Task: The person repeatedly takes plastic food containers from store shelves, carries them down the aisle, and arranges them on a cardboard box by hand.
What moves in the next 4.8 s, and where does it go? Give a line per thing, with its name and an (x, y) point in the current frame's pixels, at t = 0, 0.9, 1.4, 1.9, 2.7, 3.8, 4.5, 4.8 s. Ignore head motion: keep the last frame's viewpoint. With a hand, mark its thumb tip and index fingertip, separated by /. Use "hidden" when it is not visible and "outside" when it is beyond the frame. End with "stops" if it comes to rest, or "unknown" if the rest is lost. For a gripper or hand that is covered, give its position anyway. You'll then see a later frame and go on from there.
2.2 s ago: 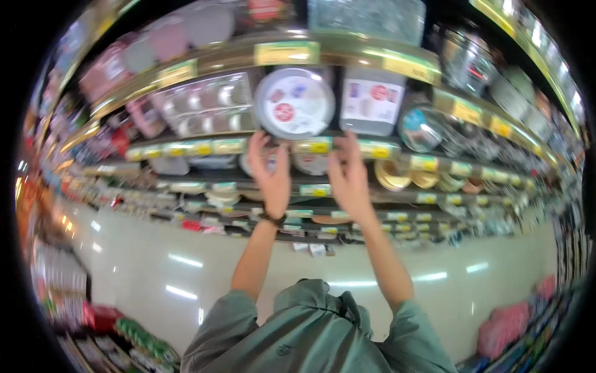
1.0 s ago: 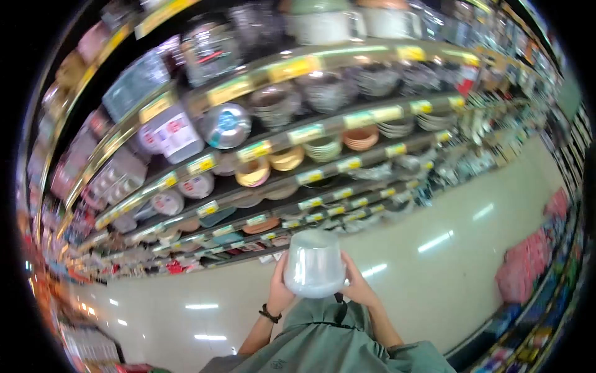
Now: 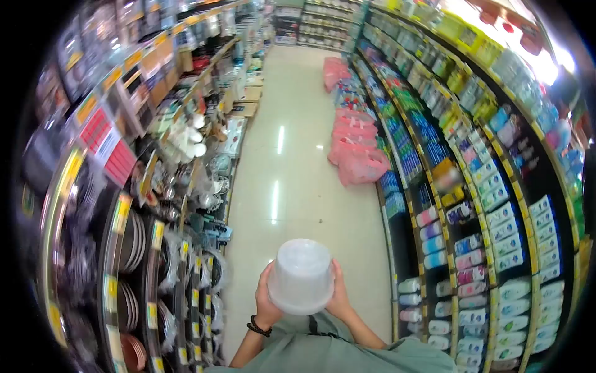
tall round translucent plastic food container: (302, 276) (346, 138) (332, 113) (322, 86) (320, 59) (300, 37) (298, 26) (298, 25)
left hand: (292, 290)/(270, 265) (333, 141)/(329, 125) (322, 114)/(319, 107) (314, 84)/(311, 84) (314, 56)/(311, 57) (294, 35)/(293, 37) (294, 24)/(292, 25) (294, 23)/(293, 24)
right hand: (310, 290)/(330, 259) (346, 154)/(356, 144) (337, 120)/(339, 120) (329, 90)/(332, 94) (326, 59)/(326, 64) (303, 37)/(305, 41) (301, 27)/(300, 30) (301, 26)/(301, 28)

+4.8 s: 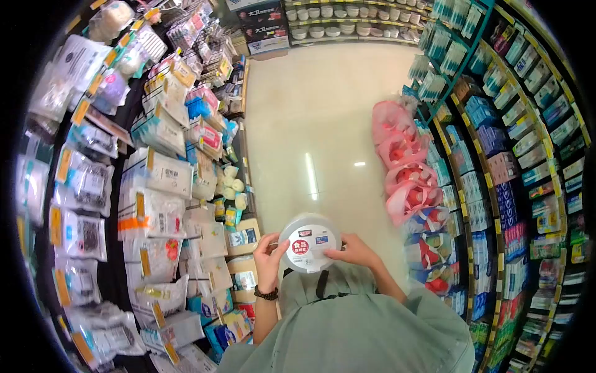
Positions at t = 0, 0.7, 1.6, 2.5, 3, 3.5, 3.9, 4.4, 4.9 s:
tall round translucent plastic food container: (309, 242) (268, 98) (272, 25) outside outside outside outside outside outside
left hand: (287, 242)/(283, 235) (254, 99)/(254, 99) (262, 28)/(258, 30) (253, 3)/(251, 5) outside outside outside outside outside
right hand: (325, 252)/(326, 240) (277, 108)/(285, 114) (279, 30)/(283, 36) (267, 0)/(271, 3) outside outside outside outside outside

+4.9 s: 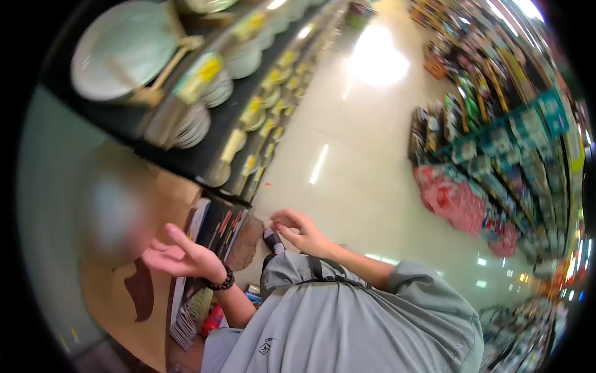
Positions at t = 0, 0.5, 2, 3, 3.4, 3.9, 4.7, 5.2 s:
left hand: (168, 223)/(137, 232) (421, 250)/(425, 237) (503, 273)/(502, 274) (519, 271)/(518, 272) (524, 275)/(524, 276) (527, 285)/(526, 285) (532, 280)/(531, 280) (531, 282)/(530, 282)
right hand: (279, 226)/(272, 220) (417, 267)/(414, 264) (493, 279)/(490, 278) (517, 279)/(515, 279) (522, 280)/(521, 280) (523, 288)/(522, 288) (531, 283)/(530, 283) (531, 284)/(530, 284)

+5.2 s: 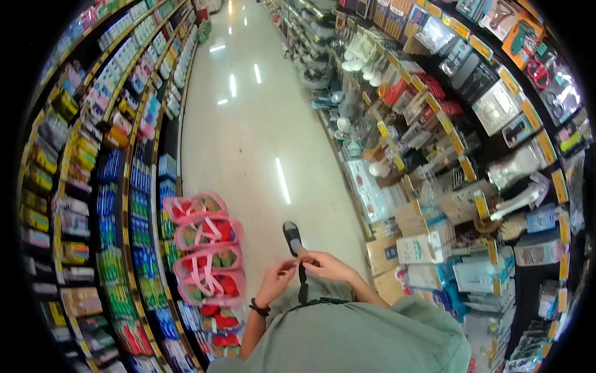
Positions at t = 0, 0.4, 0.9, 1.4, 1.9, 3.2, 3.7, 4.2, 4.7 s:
left hand: (294, 270)/(294, 262) (260, 156)/(261, 152) (252, 96)/(255, 95) (263, 37)/(267, 40) (241, 37)/(241, 41) (238, 3)/(238, 3) outside outside outside
right hand: (305, 266)/(302, 259) (278, 145)/(274, 146) (253, 89)/(252, 92) (253, 66)/(249, 68) (254, 32)/(250, 31) outside outside outside outside

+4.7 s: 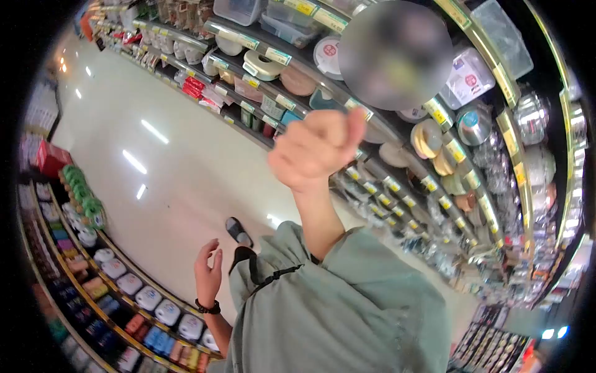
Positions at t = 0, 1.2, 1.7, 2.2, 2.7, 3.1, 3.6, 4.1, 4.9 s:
shallow round translucent plastic food container: (414, 28) (414, 28) (414, 28) (414, 28) (414, 28) (414, 28) (414, 28) (433, 37) (412, 33)
left hand: (218, 251)/(215, 242) (139, 270)/(143, 264) (131, 235)/(135, 229) (113, 208)/(113, 202) (110, 136)/(115, 134) (168, 98)/(174, 98) (358, 47)/(374, 42) (430, 33)/(429, 18) (407, 33)/(426, 28)
right hand: (359, 111)/(332, 147) (147, 316)/(142, 305) (133, 287)/(132, 281) (79, 215)/(82, 216) (154, 115)/(151, 117) (226, 111)/(223, 110) (388, 71)/(388, 60) (441, 57)/(439, 53) (415, 62)/(421, 55)

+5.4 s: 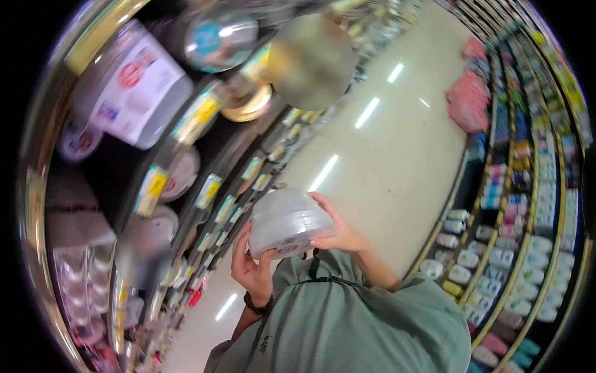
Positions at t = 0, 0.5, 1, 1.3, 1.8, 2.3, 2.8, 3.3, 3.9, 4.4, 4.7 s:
shallow round translucent plastic food container: (290, 224) (397, 191) (427, 148) (435, 101) (449, 69) (469, 48) (451, 27) (456, 18) (466, 12) (463, 11) (468, 7)
left hand: (272, 249)/(248, 228) (400, 191)/(392, 159) (429, 134)/(419, 126) (433, 86)/(426, 86) (449, 57)/(444, 58) (470, 39)/(463, 38) (450, 19)/(447, 21) (455, 11)/(453, 12) (467, 7)/(464, 7) (462, 6)/(460, 7) (467, 2)/(465, 3)
right hand: (310, 245)/(310, 191) (413, 207)/(410, 183) (453, 156)/(442, 146) (457, 103)/(450, 100) (465, 73)/(458, 73) (480, 51)/(474, 50) (461, 28)/(458, 31) (463, 20)/(462, 22) (472, 15)/(470, 16) (468, 12)/(468, 14) (471, 9)/(471, 11)

